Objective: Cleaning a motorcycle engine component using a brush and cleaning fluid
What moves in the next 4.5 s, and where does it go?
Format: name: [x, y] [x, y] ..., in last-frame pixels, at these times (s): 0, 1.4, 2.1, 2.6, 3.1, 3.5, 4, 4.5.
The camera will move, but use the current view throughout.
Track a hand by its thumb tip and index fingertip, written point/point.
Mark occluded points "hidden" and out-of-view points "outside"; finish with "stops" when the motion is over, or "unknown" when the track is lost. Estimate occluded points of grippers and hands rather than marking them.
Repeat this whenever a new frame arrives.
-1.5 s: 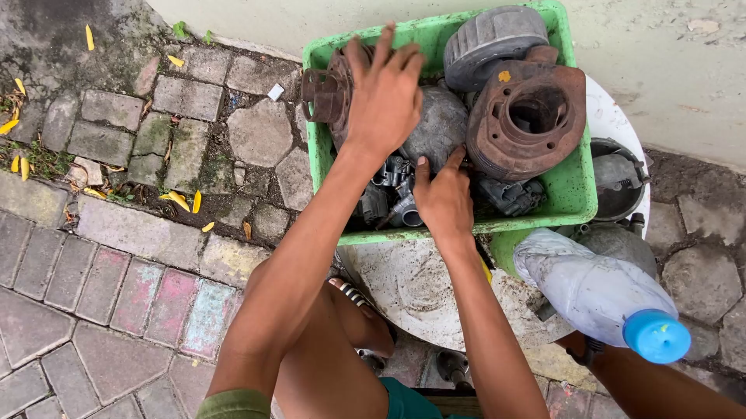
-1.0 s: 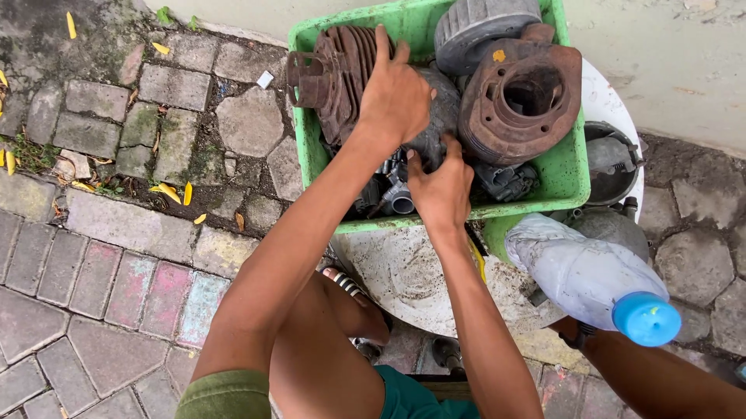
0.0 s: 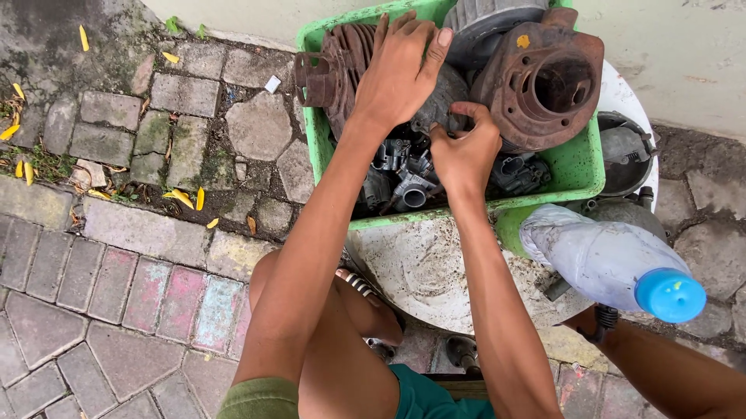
round grey metal engine cover: [437, 102] [428, 89] [437, 115] [440, 116] [444, 111] [424, 86] [450, 138] [398, 243]
left hand: [448, 39]/[438, 55] [417, 6]/[433, 27] [465, 84]/[414, 79] [467, 88]/[425, 85] [470, 82]/[443, 71] [453, 74]/[431, 28] [507, 105]/[479, 71] [347, 201]/[347, 192]
right hand: [439, 127]/[450, 108] [439, 127]/[438, 125] [437, 156]/[439, 161] [431, 171]/[431, 162] [436, 170]/[438, 176] [404, 165]/[432, 159] [418, 197]/[429, 176] [438, 294]/[427, 300]

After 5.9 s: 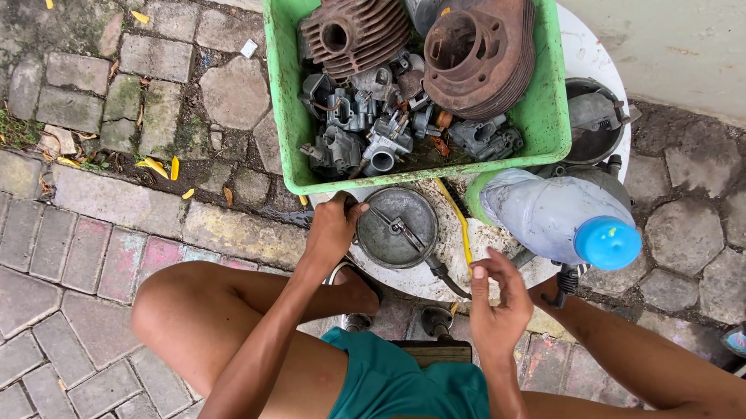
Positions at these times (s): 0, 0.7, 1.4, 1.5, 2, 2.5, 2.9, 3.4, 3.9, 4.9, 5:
plastic bottle with blue cap: [545, 215] [533, 215] [547, 215] [561, 222] [569, 260] [530, 326] [513, 311] [508, 311] [512, 314] [518, 324] [520, 324]
left hand: [367, 206]/[352, 216] [355, 199]/[380, 205] [337, 196]/[456, 213] [335, 197]/[455, 215] [366, 197]/[411, 195] [396, 212]/[418, 213] [401, 208]/[413, 203] [404, 218]/[415, 218] [406, 234]/[420, 217] [403, 219]/[407, 207] [404, 221]/[409, 210]
right hand: [475, 272]/[488, 254] [518, 212]/[561, 187] [603, 260]/[586, 220] [595, 254]/[632, 235] [550, 292]/[616, 221] [484, 301]/[494, 268] [464, 288]/[478, 263] [467, 292]/[486, 266] [464, 284]/[486, 266] [479, 302]/[490, 291] [480, 304]/[489, 288]

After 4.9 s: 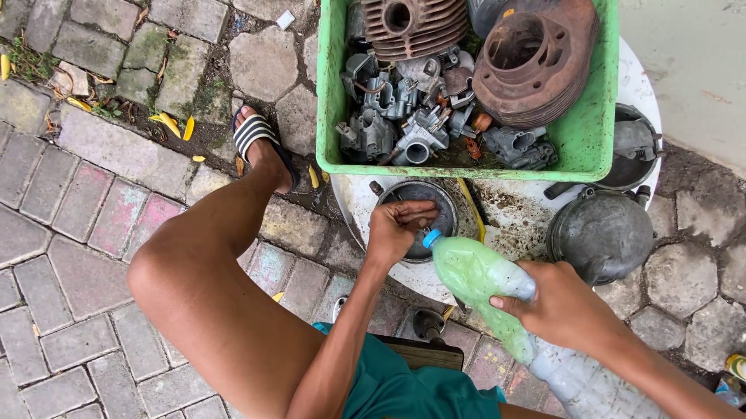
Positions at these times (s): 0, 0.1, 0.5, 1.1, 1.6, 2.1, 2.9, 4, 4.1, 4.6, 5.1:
plastic bottle with blue cap: [536, 332] [538, 331] [541, 325] [537, 331] [548, 331] [545, 324] [544, 336] [528, 327] [531, 330] [567, 352] [565, 348]
left hand: [422, 213]/[429, 201] [423, 215]/[430, 205] [417, 201]/[438, 214] [422, 238]/[434, 198] [438, 230]/[432, 211] [411, 245]/[443, 214] [409, 251]/[432, 208] [371, 225]/[376, 204] [372, 225]/[376, 203] [392, 241]/[399, 229] [421, 242]/[423, 229]
right hand: [494, 305]/[506, 296] [494, 307]/[504, 293] [499, 296]/[512, 285] [502, 304]/[511, 291] [512, 304]/[523, 297] [513, 297]/[531, 295] [511, 310]/[517, 296] [484, 293]/[498, 291] [488, 297]/[506, 300] [536, 326]/[550, 321] [535, 323]/[537, 310]

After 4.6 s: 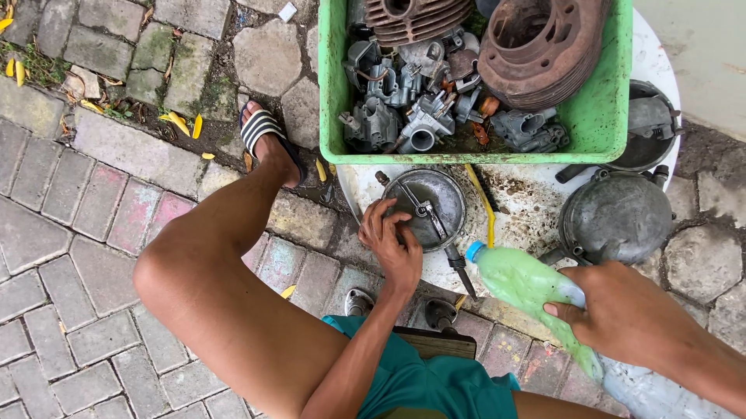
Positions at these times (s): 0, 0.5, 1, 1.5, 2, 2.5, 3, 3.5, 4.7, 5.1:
round grey metal engine cover: [423, 209] [423, 209] [423, 209] [423, 209] [423, 209] [423, 209] [423, 209] [422, 208] [425, 227] [437, 225]
plastic bottle with blue cap: [583, 338] [582, 335] [582, 285] [717, 271] [606, 218] [610, 209] stops
yellow-handled wire brush: [490, 219] [490, 219] [490, 219] [490, 219] [490, 219] [490, 219] [522, 262] [543, 282] [528, 235] [535, 234]
left hand: [402, 230]/[408, 217] [431, 230]/[433, 217] [439, 227]/[442, 216] [537, 260]/[543, 216] [545, 204]/[566, 178] [465, 198]/[463, 171] [437, 263]/[429, 279] [464, 263]/[449, 284] [389, 243]/[392, 247] [399, 232]/[400, 213]
right hand: [550, 312]/[565, 307] [550, 309]/[552, 296] [584, 303]/[601, 269] [694, 309]/[745, 273] [590, 225]/[630, 190] [487, 247]/[499, 235] [506, 280]/[512, 260] [523, 292]/[521, 278] [537, 273]/[488, 238] [529, 272]/[493, 240]

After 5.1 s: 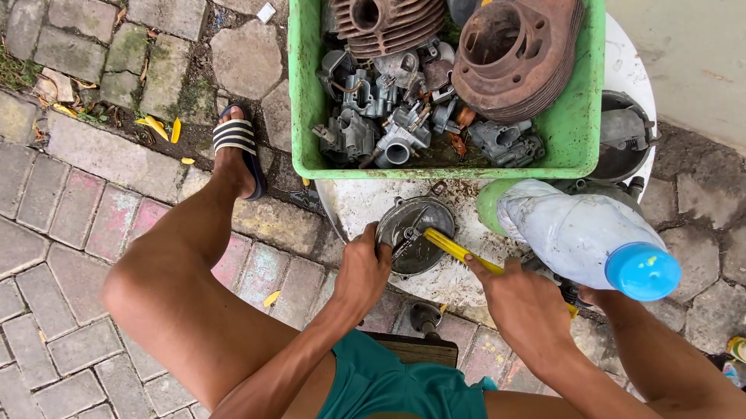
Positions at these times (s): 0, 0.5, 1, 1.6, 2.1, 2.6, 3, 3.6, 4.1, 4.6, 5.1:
yellow-handled wire brush: [492, 269] [471, 288] [467, 288] [497, 266] [503, 270] [504, 273] [491, 286] [476, 294] [499, 275] [505, 275] [507, 273]
left hand: [376, 244]/[378, 224] [382, 244]/[384, 227] [384, 245]/[378, 221] [385, 245]/[387, 242] [390, 249]/[391, 256] [386, 253]/[386, 238] stops
right hand: [504, 284]/[470, 251] [475, 296]/[460, 272] [484, 295]/[459, 281] [511, 281]/[478, 247] [507, 287]/[479, 254] [510, 298]/[477, 267] [498, 303]/[465, 275] [479, 303]/[456, 282] [505, 300]/[469, 273] [514, 300]/[474, 274] [513, 291]/[478, 262]

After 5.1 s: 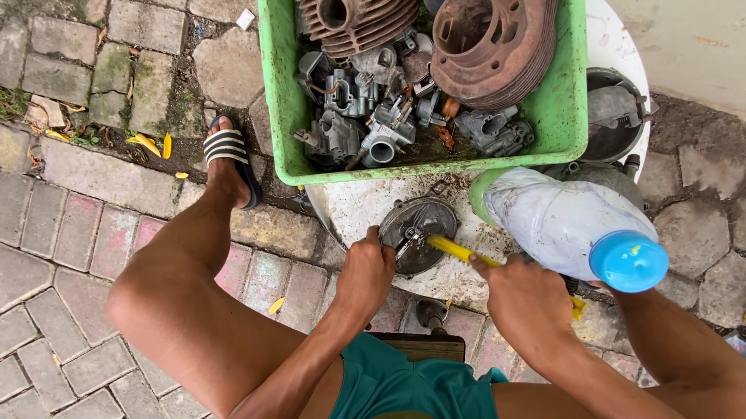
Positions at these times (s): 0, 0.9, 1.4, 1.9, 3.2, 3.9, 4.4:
left hand: [381, 248]/[382, 240] [380, 252]/[385, 244] [395, 256]/[384, 277] [407, 258]/[387, 276] [415, 273]/[393, 266] [401, 277]/[388, 269] [404, 283]/[387, 256]
right hand: [511, 286]/[474, 258] [507, 302]/[471, 271] [501, 295]/[473, 260] [490, 295]/[475, 269] [480, 288]/[468, 261] [472, 285]/[459, 272] [482, 285]/[474, 280]

